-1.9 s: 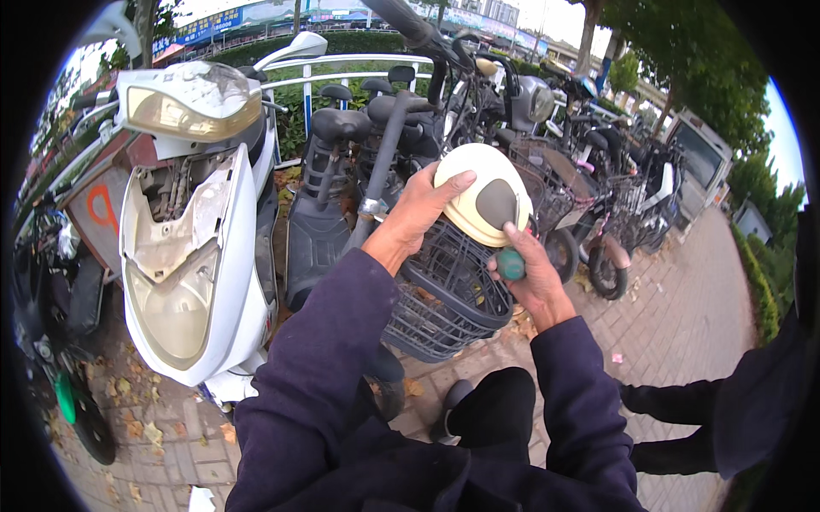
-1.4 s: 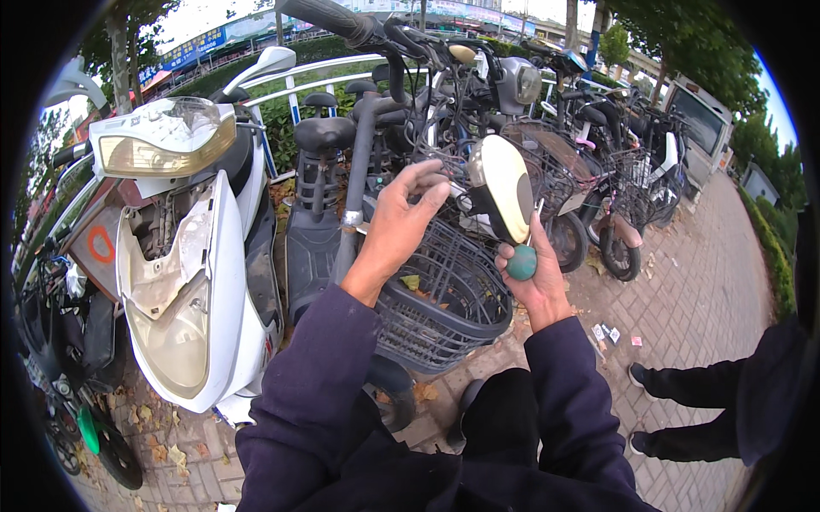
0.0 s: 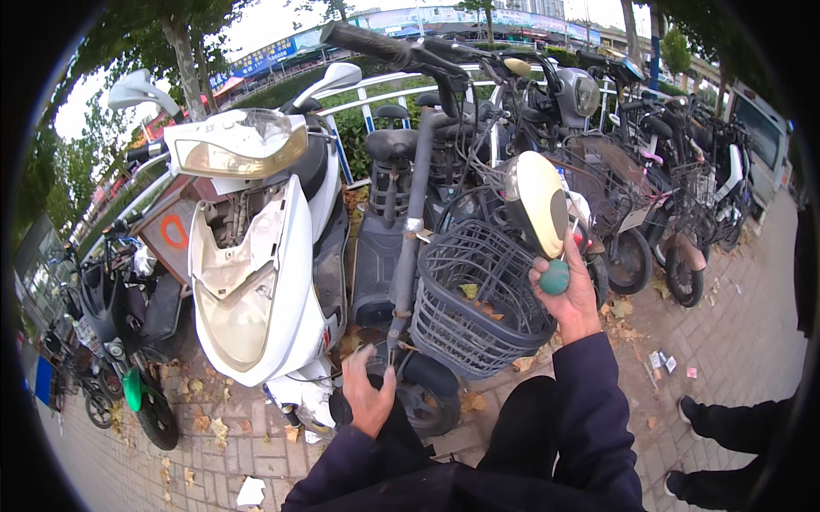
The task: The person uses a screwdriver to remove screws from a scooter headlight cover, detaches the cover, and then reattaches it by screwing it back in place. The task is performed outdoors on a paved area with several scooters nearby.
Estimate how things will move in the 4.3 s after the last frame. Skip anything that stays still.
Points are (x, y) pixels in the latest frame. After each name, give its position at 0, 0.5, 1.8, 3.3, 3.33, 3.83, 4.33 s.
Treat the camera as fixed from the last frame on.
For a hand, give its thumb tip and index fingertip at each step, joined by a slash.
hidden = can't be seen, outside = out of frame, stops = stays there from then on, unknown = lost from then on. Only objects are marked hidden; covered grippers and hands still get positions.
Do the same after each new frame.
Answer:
cream headlight housing with grey patch: (537, 204) (565, 185) (547, 196) (483, 132) (483, 131) (485, 133) (494, 143)
green-handled screwdriver: (555, 275) (578, 256) (558, 233) (516, 157) (517, 155) (521, 151) (528, 161)
left hand: (388, 368)/(371, 345) (392, 383)/(383, 364) (354, 419)/(348, 409) (451, 131)/(451, 133) (449, 131)/(450, 132) (446, 134)/(453, 127) (448, 136)/(455, 126)
right hand: (571, 230)/(553, 230) (594, 214)/(574, 209) (570, 213)/(545, 206) (520, 135)/(498, 146) (519, 133)/(498, 146) (520, 130)/(500, 146) (525, 138)/(507, 154)

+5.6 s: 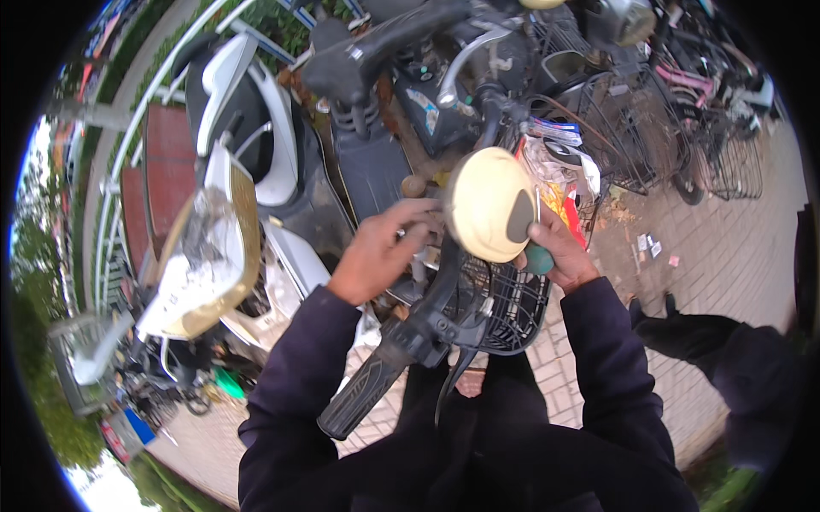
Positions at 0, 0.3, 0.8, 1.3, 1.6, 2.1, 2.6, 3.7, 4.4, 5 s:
cream headlight housing with grey patch: (491, 205) (469, 207) (468, 208) (463, 212) (460, 212) (461, 212) (473, 209) (488, 209) (471, 210) (469, 214)
green-handled screwdriver: (538, 257) (530, 249) (531, 245) (530, 242) (525, 242) (530, 238) (533, 236) (547, 223) stops
left hand: (430, 229)/(441, 202) (455, 186)/(468, 167) (459, 190)/(463, 169) (454, 184)/(456, 177) (458, 180)/(464, 174) (457, 183)/(461, 176) (468, 192)/(469, 173) (470, 182)/(471, 168) (461, 184)/(459, 173) (452, 188)/(456, 165)
right hand: (534, 220)/(510, 198) (514, 227)/(494, 180) (519, 222)/(491, 177) (516, 195)/(487, 192) (513, 195)/(479, 187) (512, 200)/(479, 181) (522, 201)/(488, 183) (525, 182)/(500, 181) (507, 182)/(480, 187) (508, 189)/(475, 182)

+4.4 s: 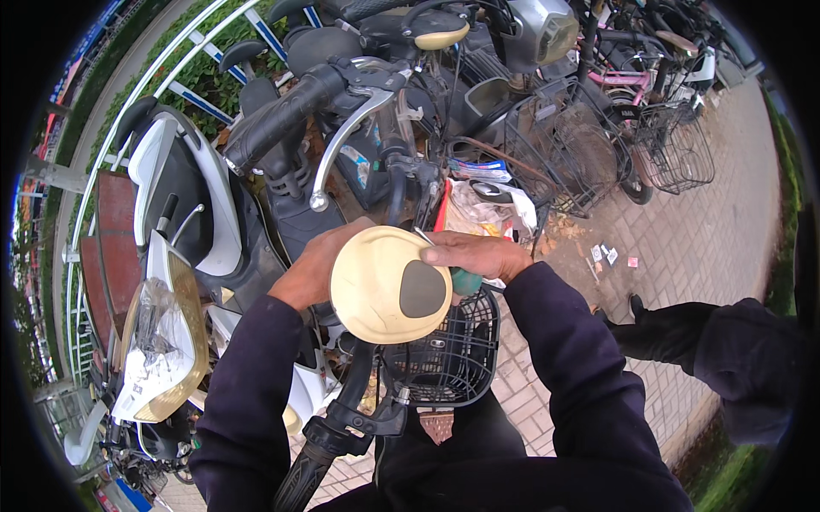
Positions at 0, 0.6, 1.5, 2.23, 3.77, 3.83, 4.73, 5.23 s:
cream headlight housing with grey patch: (391, 284) (388, 289) (388, 293) (381, 282) (406, 261) (408, 261) (395, 257) (395, 256)
green-handled screwdriver: (465, 280) (465, 284) (465, 278) (459, 281) (473, 307) (471, 307) (458, 311) (474, 313)
left hand: (376, 259)/(375, 245) (368, 265)/(370, 239) (373, 267)/(364, 249) (356, 267)/(356, 248) (389, 238)/(383, 228) (388, 236)/(385, 227) (365, 221)/(375, 217) (357, 204)/(377, 218)
right hand: (419, 253)/(399, 255) (421, 261)/(393, 253) (413, 262)/(390, 259) (411, 253)/(392, 254) (446, 271)/(437, 234) (443, 272)/(434, 236) (432, 267)/(423, 235) (466, 254)/(447, 241)

